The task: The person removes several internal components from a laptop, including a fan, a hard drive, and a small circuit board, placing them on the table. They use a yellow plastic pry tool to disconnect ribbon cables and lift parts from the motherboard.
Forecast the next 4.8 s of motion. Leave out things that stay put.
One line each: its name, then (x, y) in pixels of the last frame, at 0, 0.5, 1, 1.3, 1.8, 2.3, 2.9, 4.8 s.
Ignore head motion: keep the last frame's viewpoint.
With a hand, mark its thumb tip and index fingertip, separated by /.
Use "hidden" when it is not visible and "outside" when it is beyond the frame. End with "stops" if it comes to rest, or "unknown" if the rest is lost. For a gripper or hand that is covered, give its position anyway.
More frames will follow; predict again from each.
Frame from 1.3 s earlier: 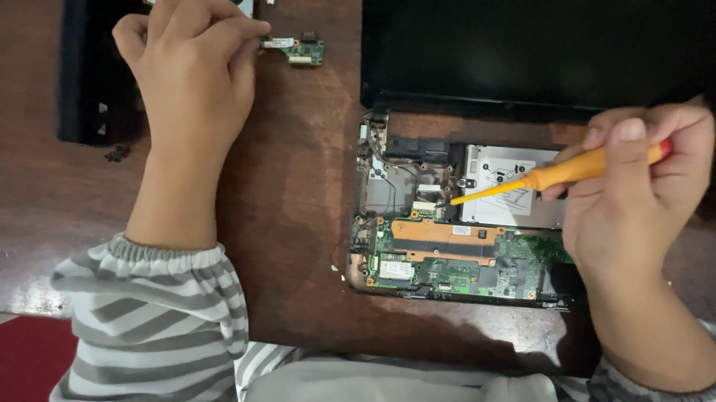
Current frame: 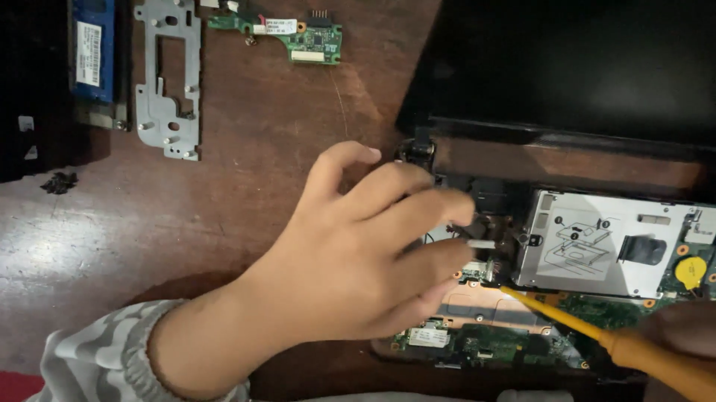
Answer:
yellow screwdriver-like pry tool: (621, 346) (591, 369) (565, 364) (534, 357) (544, 371) (545, 358) (561, 360) (619, 364)
short cable with white connectors: (479, 248) (478, 249) (478, 255) (478, 260) (470, 259) outside outside outside
left hand: (449, 257)/(446, 256) (462, 226)/(457, 236) (456, 222)/(458, 241) (455, 219)/(446, 248) (463, 239)/(453, 249) outside outside/(260, 33) (465, 239)/(429, 272)
right hand: (611, 343)/(598, 349) (612, 387)/(607, 387) unknown

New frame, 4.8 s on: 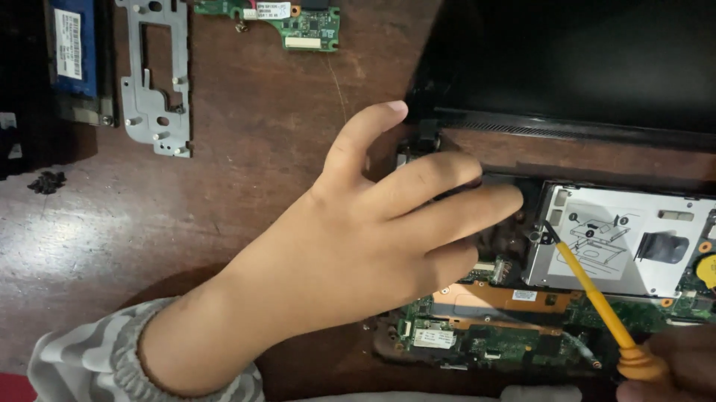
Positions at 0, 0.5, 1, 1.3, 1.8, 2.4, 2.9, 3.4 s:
yellow screwdriver-like pry tool: (629, 352) (624, 353) (619, 355) (610, 357) (584, 346) (605, 350) (596, 343) (593, 346)
thin black antenna wires: hidden hidden hidden hidden hidden hidden (333, 264) (311, 291)
left hand: (472, 221)/(434, 256) (460, 216)/(433, 249) (477, 227)/(435, 253) (464, 224)/(520, 221) (479, 244)/(496, 225) (459, 242)/(438, 252) (344, 213)/(370, 232) (393, 239)/(349, 259)

